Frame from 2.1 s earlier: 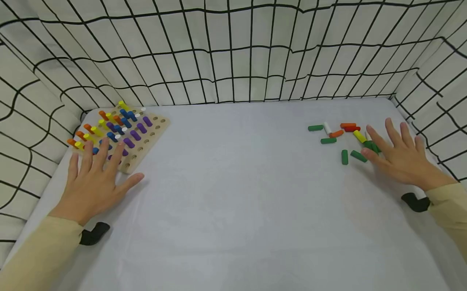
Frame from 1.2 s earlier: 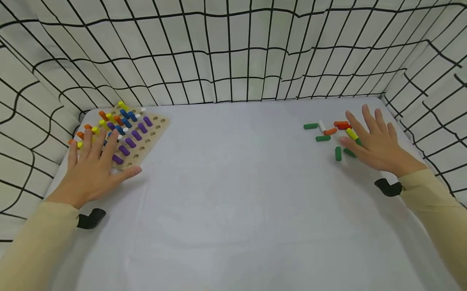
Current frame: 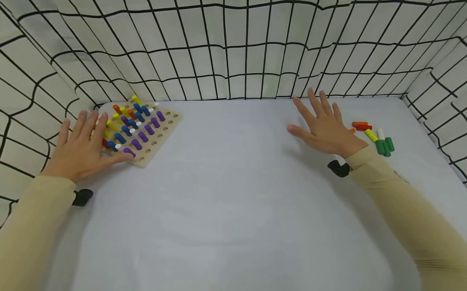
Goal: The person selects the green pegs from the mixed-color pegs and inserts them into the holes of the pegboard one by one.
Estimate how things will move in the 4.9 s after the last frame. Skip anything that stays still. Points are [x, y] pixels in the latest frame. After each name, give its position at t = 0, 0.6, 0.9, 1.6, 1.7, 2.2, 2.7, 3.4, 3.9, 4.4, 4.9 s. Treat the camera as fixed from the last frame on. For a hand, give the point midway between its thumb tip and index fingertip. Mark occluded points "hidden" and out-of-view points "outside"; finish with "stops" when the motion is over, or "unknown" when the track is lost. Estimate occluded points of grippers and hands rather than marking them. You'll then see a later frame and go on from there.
wooden pegboard with colored pegs: [139, 133] [139, 133] [139, 133] [151, 134] [155, 135] [156, 134] [157, 134] [167, 135] [177, 137] [187, 136] [198, 139]
left hand: [111, 135] [98, 133] [99, 135] [115, 139] [118, 140] [116, 139] [122, 141] [129, 151] [139, 157] [150, 159] [161, 157]
right hand: [281, 113] [229, 124] [207, 129] [172, 142] [170, 144] [167, 147] [171, 148] [178, 150] [185, 150] [197, 149] [209, 150]

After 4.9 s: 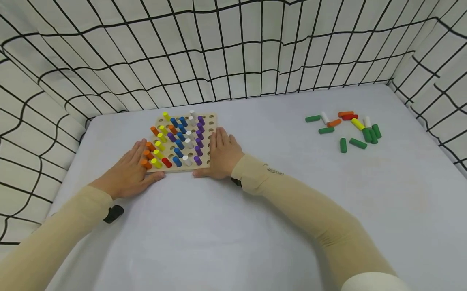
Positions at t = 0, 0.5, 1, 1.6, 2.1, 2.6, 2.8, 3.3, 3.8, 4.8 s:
wooden pegboard with colored pegs: [184, 142] [197, 146] [211, 151] [229, 165] [238, 174] stops
green peg: [326, 130] [326, 130] [326, 130] [326, 130] [326, 130] [326, 130] [326, 130] [326, 130] [325, 133] [323, 140]
left hand: [150, 163] [164, 166] [178, 172] [196, 188] [206, 200] [207, 191] stops
right hand: [195, 153] [211, 156] unknown

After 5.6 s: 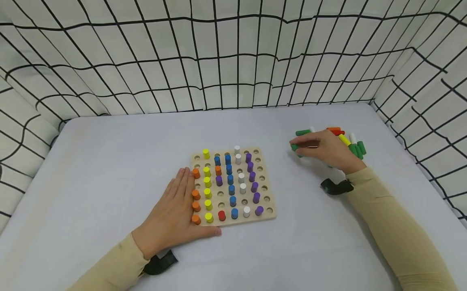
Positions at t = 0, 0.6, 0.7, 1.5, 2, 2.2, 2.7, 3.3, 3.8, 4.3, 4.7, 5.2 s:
green peg: [296, 149] [268, 135] [262, 135] [255, 141] [256, 144] stops
green peg: [303, 133] [303, 133] [303, 133] [303, 133] [303, 133] [303, 133] [303, 133] [303, 133] [300, 133] [295, 133] [284, 140] [270, 149]
right hand: [284, 148] [259, 132] [253, 131] [246, 137] [246, 142] [245, 145] [253, 140] [282, 123] [288, 132] [283, 135] [272, 139] [260, 146]

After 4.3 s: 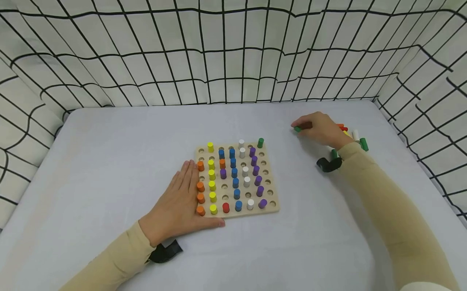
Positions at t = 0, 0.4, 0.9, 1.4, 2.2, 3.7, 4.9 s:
green peg: [298, 129] [288, 136] [275, 144] [268, 147] [265, 149] stops
right hand: [286, 131] [276, 135] [264, 141] [259, 145] [256, 149] [256, 148] [323, 145]

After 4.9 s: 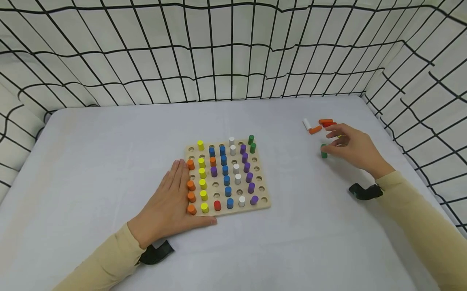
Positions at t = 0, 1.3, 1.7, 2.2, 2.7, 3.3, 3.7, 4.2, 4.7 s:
green peg: [324, 151] [317, 150] [309, 153] [297, 149] [283, 149] [269, 149] [262, 153] [258, 154] [256, 156]
right hand: [313, 140] [304, 147] [296, 154] [284, 150] [270, 146] [259, 146] [253, 150] [251, 152] [247, 155]

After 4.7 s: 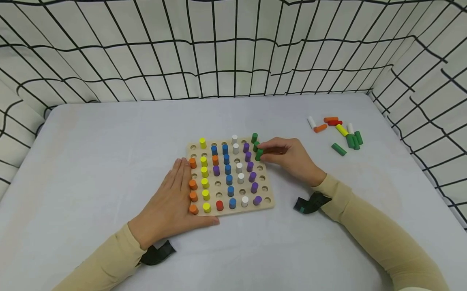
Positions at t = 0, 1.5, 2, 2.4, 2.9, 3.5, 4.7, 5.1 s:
green peg: [339, 150] [339, 150] [339, 150] [338, 149] [336, 151] [332, 152] [279, 153] [266, 163]
right hand: [250, 154] [331, 136] [330, 142] [326, 146] [323, 151] [318, 152] [269, 149] [256, 160]

